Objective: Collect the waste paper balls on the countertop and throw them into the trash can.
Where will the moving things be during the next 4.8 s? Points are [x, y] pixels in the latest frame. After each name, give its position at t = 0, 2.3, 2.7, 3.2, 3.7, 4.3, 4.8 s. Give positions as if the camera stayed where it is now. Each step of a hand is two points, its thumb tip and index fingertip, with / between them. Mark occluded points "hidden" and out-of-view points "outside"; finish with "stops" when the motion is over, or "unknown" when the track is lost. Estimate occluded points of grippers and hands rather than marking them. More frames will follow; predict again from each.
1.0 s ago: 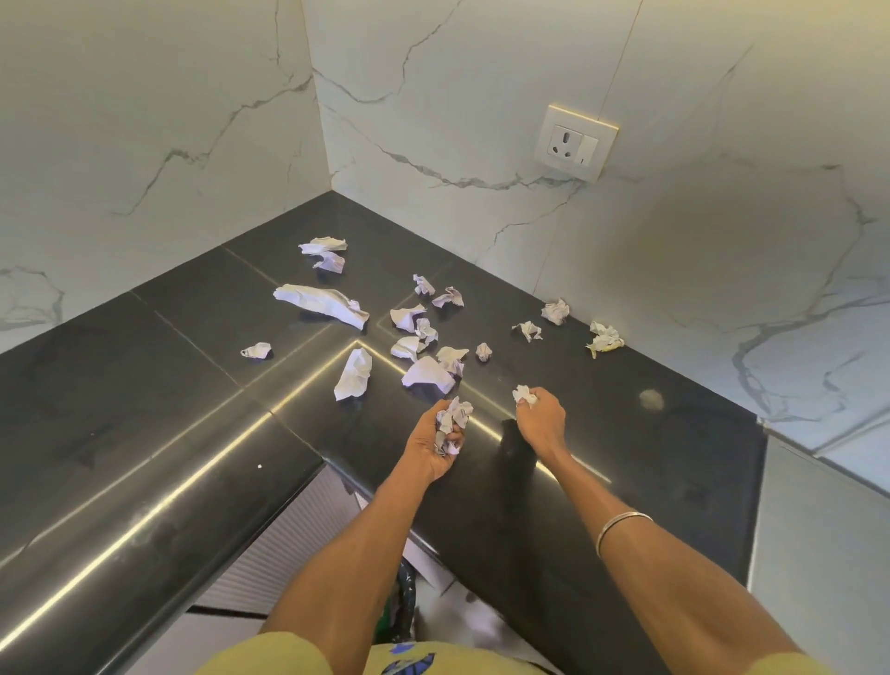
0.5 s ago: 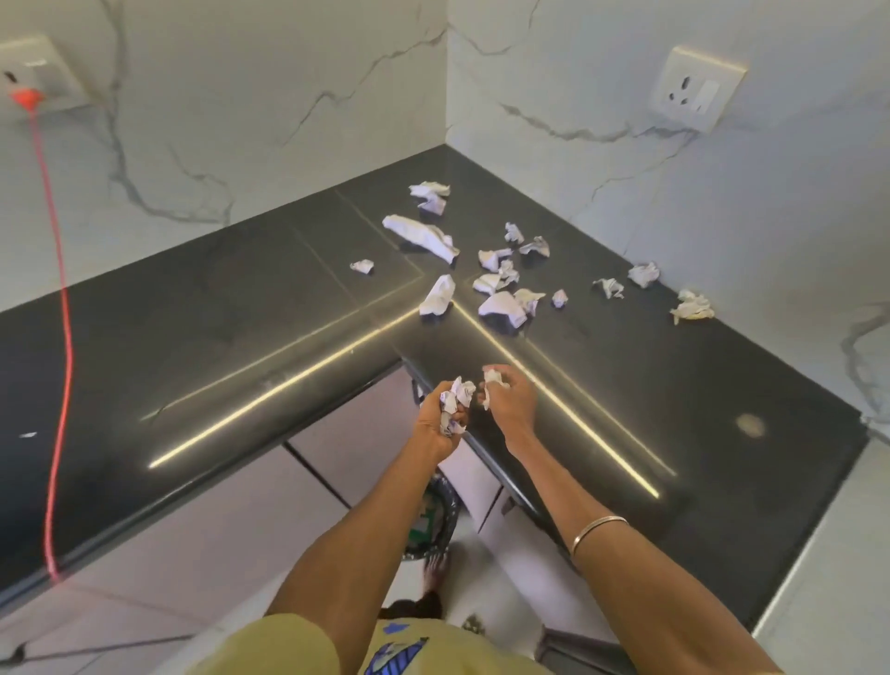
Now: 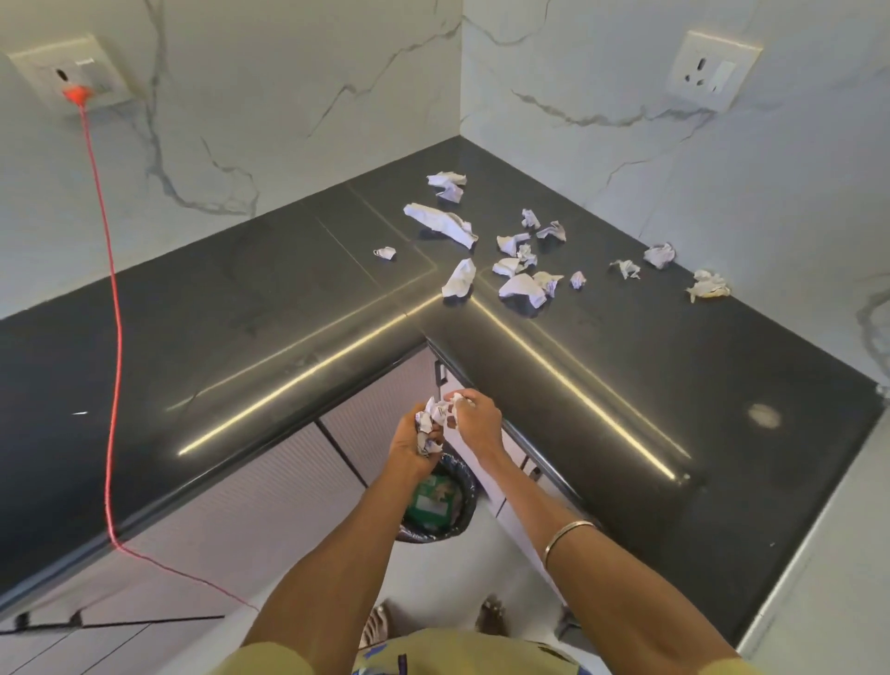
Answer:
left hand: [431, 408]/[441, 413] [392, 488]/[392, 495] [391, 479]/[386, 486] [401, 452]/[398, 454] [418, 382]/[424, 377] [493, 309]/[494, 296] [458, 303]/[474, 266]
right hand: [459, 405]/[446, 400] [444, 499]/[444, 502] [446, 481]/[449, 486] [440, 450]/[447, 455] [473, 382]/[472, 379] [547, 315]/[543, 305] [526, 293]/[514, 283]

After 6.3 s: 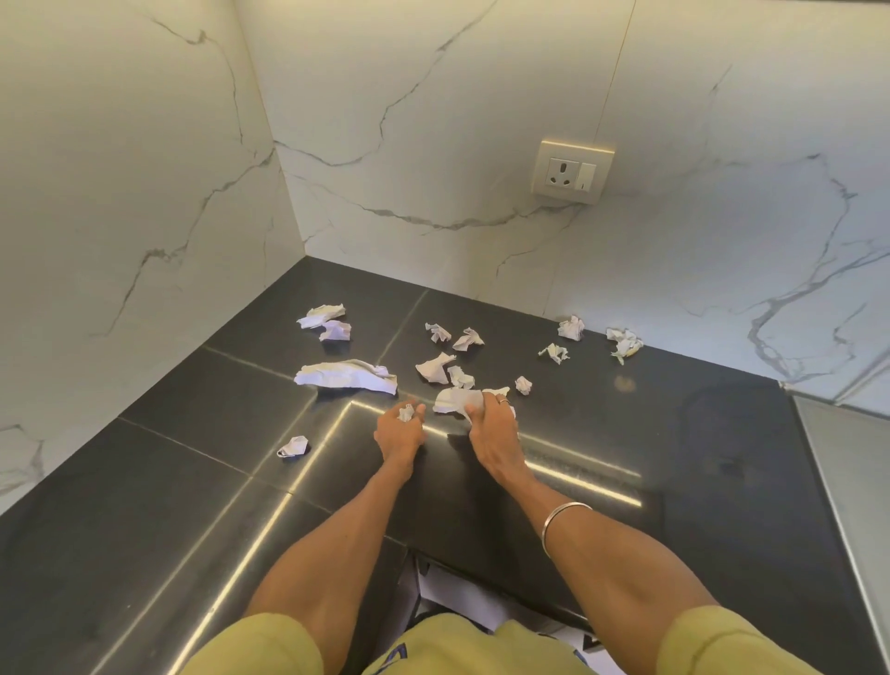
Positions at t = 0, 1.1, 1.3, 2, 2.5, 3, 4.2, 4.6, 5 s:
wide crumpled white paper: [458, 401] [421, 439] [424, 437] [427, 418] [415, 414] [431, 408] [436, 415] [449, 425] [450, 426]
crumpled off-white paper ball: [498, 395] [498, 395] [498, 395] [498, 395] [498, 395] [498, 395] [498, 395] [499, 419] [521, 382]
small crumpled white paper: [460, 377] [460, 377] [460, 377] [460, 377] [445, 377] [442, 393] hidden hidden hidden
tiny white paper ball: [523, 385] [523, 385] [523, 385] [523, 385] [523, 385] [523, 385] [523, 385] [523, 385] [536, 369]
left hand: [422, 408]/[420, 403] [425, 415]/[424, 412] [425, 399]/[425, 414] [437, 389]/[431, 400] [420, 387]/[418, 398] [433, 366]/[439, 387] [446, 390]/[439, 399] [455, 395]/[439, 408] [455, 401]/[448, 410]
right hand: [474, 405]/[473, 407] [457, 425]/[450, 408] [458, 415]/[450, 411] [472, 392]/[465, 369] [452, 380]/[445, 373] [440, 386]/[437, 387] [525, 392]/[511, 393] [503, 423]/[504, 415] [531, 389]/[525, 365]

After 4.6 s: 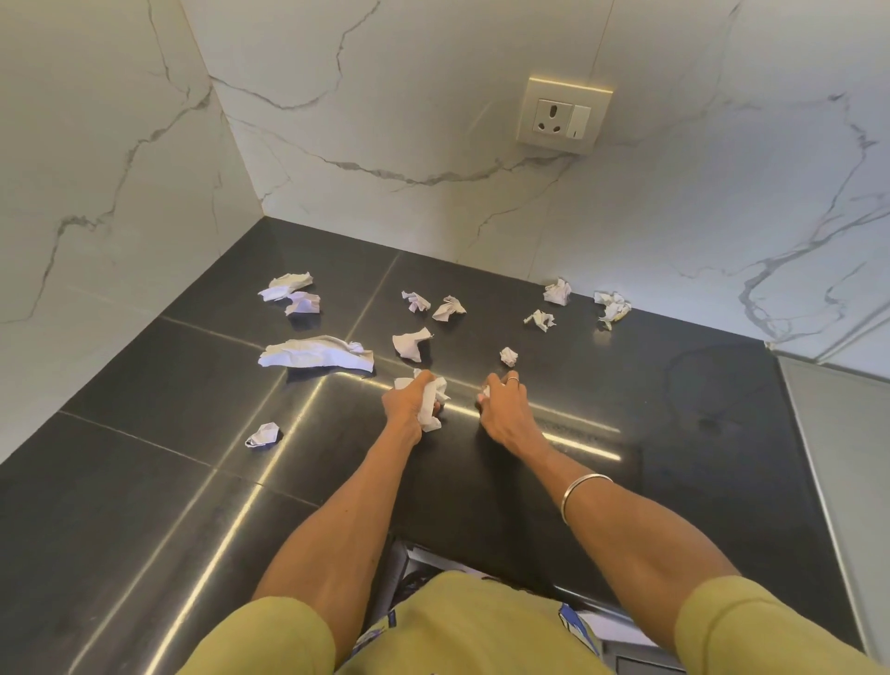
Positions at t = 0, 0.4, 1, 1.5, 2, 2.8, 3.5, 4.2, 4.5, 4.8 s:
wide crumpled white paper: [431, 402] [434, 404] [452, 397] [447, 394] [450, 421] [427, 563] [476, 646] [451, 661] [446, 653] hidden
crumpled off-white paper ball: [484, 395] [511, 354] hidden hidden hidden hidden hidden hidden hidden hidden
tiny white paper ball: [509, 356] [524, 340] hidden hidden hidden hidden hidden hidden hidden hidden
small ragged paper ball: [541, 320] [541, 320] [541, 320] [534, 322] [527, 353] [461, 522] [507, 604] [469, 631] [461, 632] hidden
left hand: [437, 373]/[420, 387] [437, 380]/[430, 390] [454, 373]/[450, 384] [450, 364]/[441, 380] [452, 394]/[447, 405] [427, 534]/[417, 547] [470, 616]/[451, 622] [450, 640]/[453, 650] [438, 626]/[436, 648] [412, 644]/[429, 642]
right hand: [488, 400]/[489, 390] [518, 362]/[511, 337] [538, 342]/[545, 315] [534, 344]/[540, 320] [527, 356]/[530, 359] [460, 532]/[442, 524] [501, 611]/[484, 623] [469, 635]/[462, 634] [457, 638]/[449, 635] [455, 639]/[441, 648]

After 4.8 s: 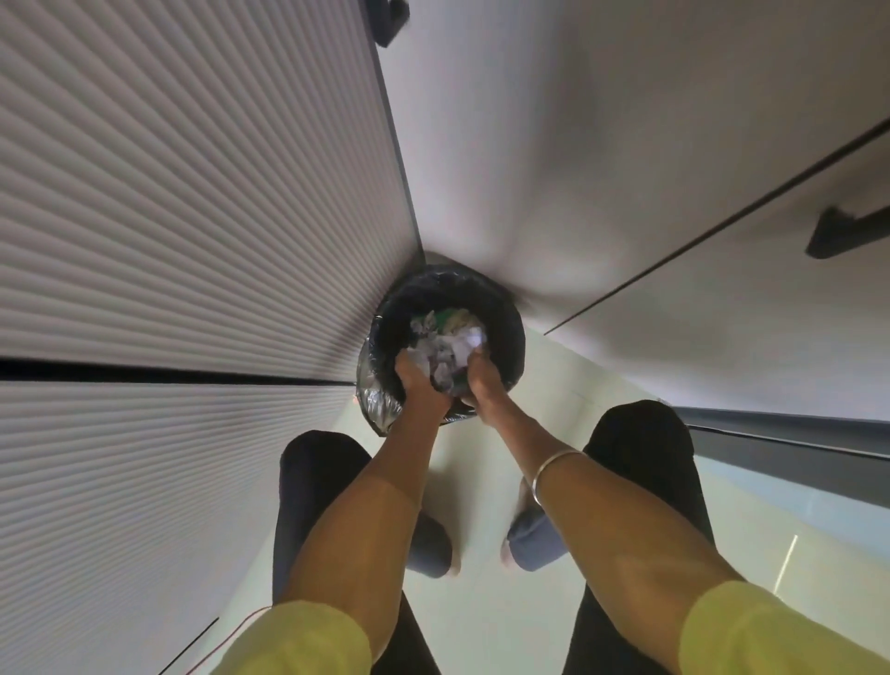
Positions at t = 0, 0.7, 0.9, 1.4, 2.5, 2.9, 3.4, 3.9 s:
left hand: [409, 342]/[435, 352] [413, 377]/[418, 390] [429, 399]/[437, 401] [589, 387]/[434, 188] unknown
right hand: [472, 349]/[450, 357] [516, 378]/[502, 371] [576, 395]/[584, 338] [693, 375]/[716, 222] unknown

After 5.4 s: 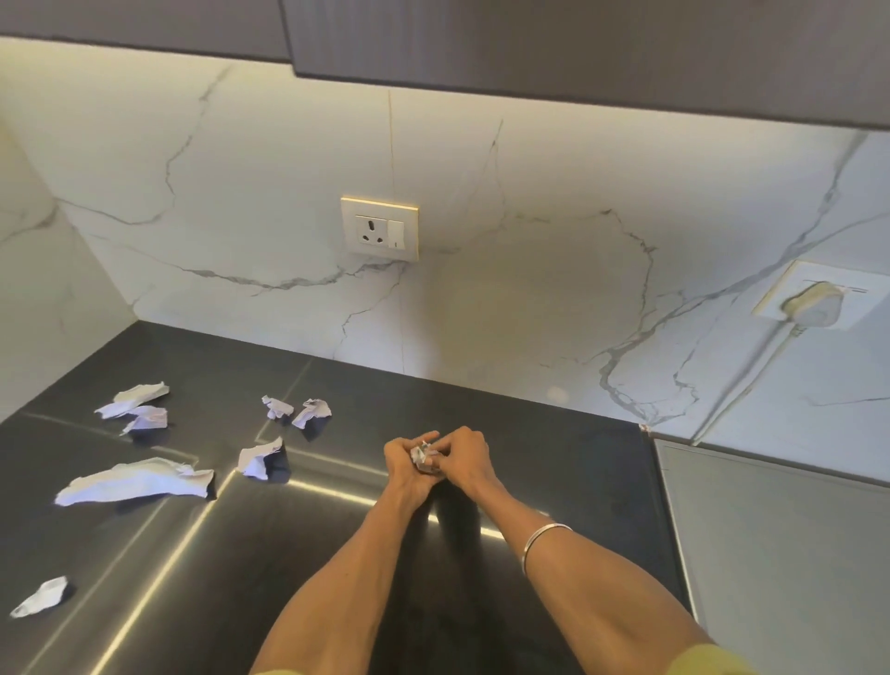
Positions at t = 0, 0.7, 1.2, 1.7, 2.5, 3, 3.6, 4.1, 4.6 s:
yellowish crumpled paper ball: [427, 457] [357, 534] [294, 562] [72, 658] outside [114, 574] [202, 535] [196, 537] hidden
small white paper wad: [42, 597] [42, 597] [42, 597] [42, 597] [55, 609] [85, 560] hidden hidden hidden
folded crumpled white paper: [257, 458] [257, 458] [257, 458] [257, 458] [257, 458] [257, 458] [245, 460] [204, 493] [174, 518]
left hand: [415, 447]/[436, 442] [345, 521]/[366, 532] [261, 545]/[291, 550] [15, 644]/[44, 651] outside [62, 550]/[85, 559] [196, 496]/[202, 505] [181, 497]/[190, 504] [167, 503]/[185, 511]
right hand: [425, 461]/[423, 456] [365, 540]/[361, 534] [294, 545]/[304, 536] [164, 596]/[156, 576] [48, 615]/[37, 623] [67, 576]/[59, 578] [246, 486]/[234, 458] [196, 496]/[185, 501] [176, 528]/[153, 518]

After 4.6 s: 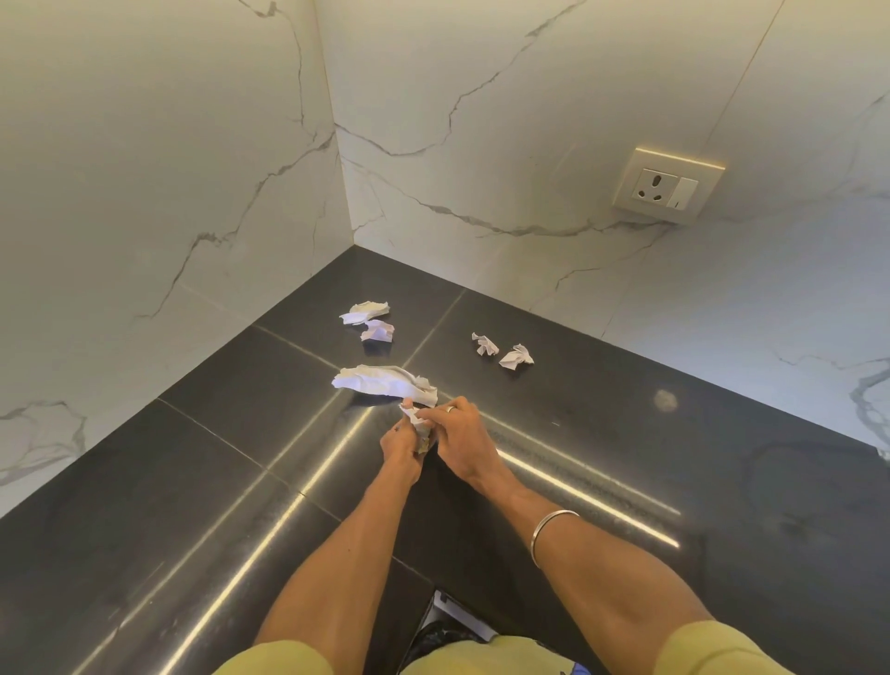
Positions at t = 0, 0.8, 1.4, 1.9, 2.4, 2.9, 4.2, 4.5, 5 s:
pinkish crumpled paper: [516, 358] [516, 358] [496, 368] [441, 391] [405, 415] [417, 414] hidden hidden hidden
small twisted paper scrap: [484, 344] [484, 344] [484, 344] [484, 344] [484, 344] [484, 344] [446, 386] [432, 402] [400, 418]
left hand: [418, 405]/[427, 416] [441, 411]/[439, 416] [410, 378]/[424, 404] [384, 378]/[424, 402] [369, 390]/[425, 402] [420, 387]/[425, 404] [412, 384]/[417, 398] [408, 385]/[420, 401] [392, 389]/[412, 400]
right hand: [437, 427]/[419, 414] [439, 405]/[442, 401] [503, 383]/[495, 368] [437, 392]/[428, 383] [413, 423]/[401, 415] [410, 430]/[420, 385] [448, 380]/[440, 380] [427, 407]/[417, 404] [399, 417]/[391, 388]

